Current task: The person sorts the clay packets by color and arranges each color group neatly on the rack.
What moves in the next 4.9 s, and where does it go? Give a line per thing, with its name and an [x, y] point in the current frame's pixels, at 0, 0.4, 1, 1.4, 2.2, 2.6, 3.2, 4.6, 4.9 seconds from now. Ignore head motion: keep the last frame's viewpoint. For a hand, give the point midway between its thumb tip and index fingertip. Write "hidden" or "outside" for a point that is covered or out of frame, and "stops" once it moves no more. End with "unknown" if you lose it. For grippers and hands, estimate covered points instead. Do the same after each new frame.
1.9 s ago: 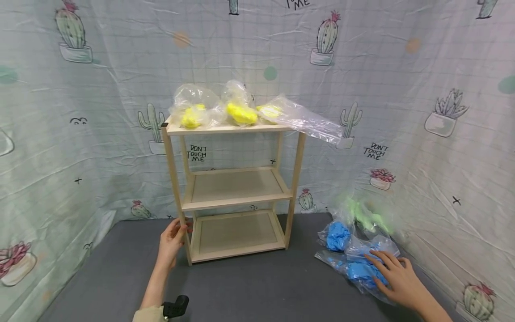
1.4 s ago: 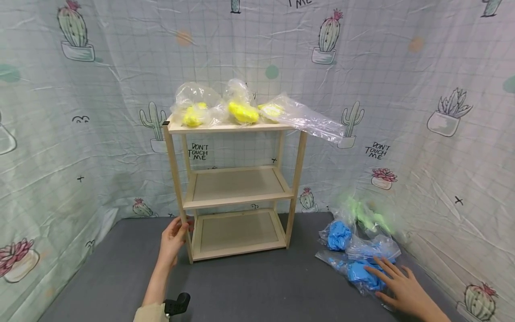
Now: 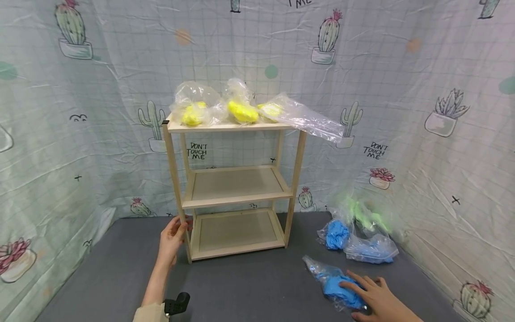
blue clay packet in clear bag: [341, 290] [339, 290] [333, 275] [317, 258] [272, 191] [257, 183] [249, 188] [205, 184] [205, 183]
right hand: [342, 299] [339, 297] [333, 282] [319, 268] [270, 200] [254, 190] [246, 197] [201, 201] [204, 206]

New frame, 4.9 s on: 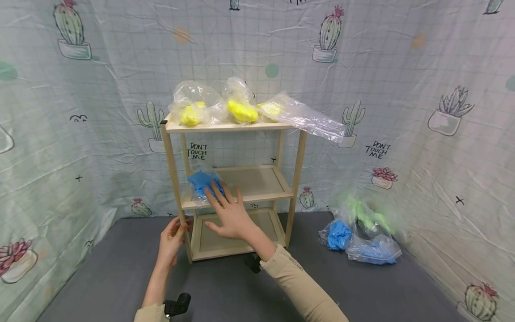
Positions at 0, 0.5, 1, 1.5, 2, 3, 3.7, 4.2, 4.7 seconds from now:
blue clay packet in clear bag: [338, 235] [338, 235] [338, 235] [338, 234] [336, 235] [333, 244] [330, 249] [324, 246] [319, 236]
right hand: [204, 206] [241, 220] [308, 220] [327, 232] [328, 238] [324, 249] [322, 259] [314, 258] [307, 248]

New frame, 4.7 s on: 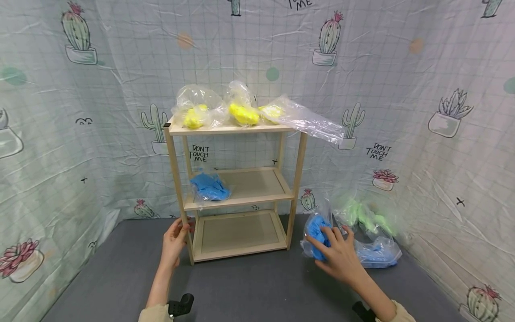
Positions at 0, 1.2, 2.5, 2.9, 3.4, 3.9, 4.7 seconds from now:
blue clay packet in clear bag: [319, 235] [278, 197] [268, 187] [263, 188] [247, 186] [238, 184] [239, 185]
right hand: [308, 248] [272, 214] [261, 198] [259, 196] [240, 196] [230, 197] [263, 218]

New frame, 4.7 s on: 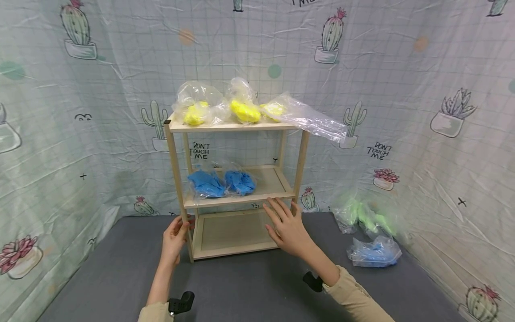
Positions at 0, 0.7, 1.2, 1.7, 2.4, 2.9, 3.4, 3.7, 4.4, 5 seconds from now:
pale blue clay packet in clear bag: [375, 254] [375, 254] [375, 254] [375, 253] [375, 254] [366, 262] [356, 265] [351, 265] [330, 253] [302, 228]
right hand: [263, 216] [329, 246] [357, 254] [361, 258] [360, 263] [354, 269] [349, 274] [343, 274] [323, 266] [297, 241]

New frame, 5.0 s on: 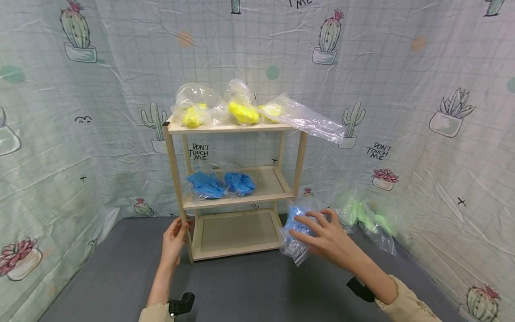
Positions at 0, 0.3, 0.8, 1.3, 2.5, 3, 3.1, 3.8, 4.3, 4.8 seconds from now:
pale blue clay packet in clear bag: [300, 228] [282, 205] [269, 175] stops
right hand: [296, 242] [280, 220] [267, 186] [267, 176] [262, 186] [277, 198] [288, 202] [357, 221] [366, 225] [367, 228]

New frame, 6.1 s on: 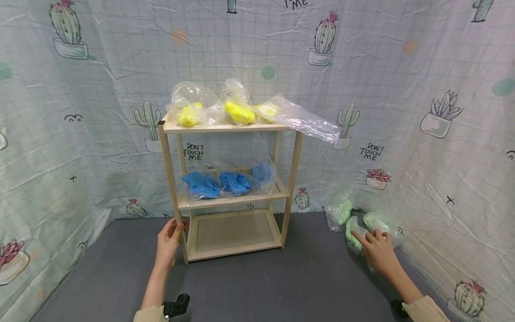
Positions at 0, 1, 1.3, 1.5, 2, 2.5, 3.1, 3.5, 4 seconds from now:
green clay packet in clear bag: [356, 235] [330, 239] [311, 241] [296, 242] [251, 240] [236, 235] [233, 237] [229, 238] [215, 233]
right hand: [356, 238] [336, 238] [321, 242] [304, 243] [254, 240] [235, 237] [236, 245] [234, 249] [215, 245]

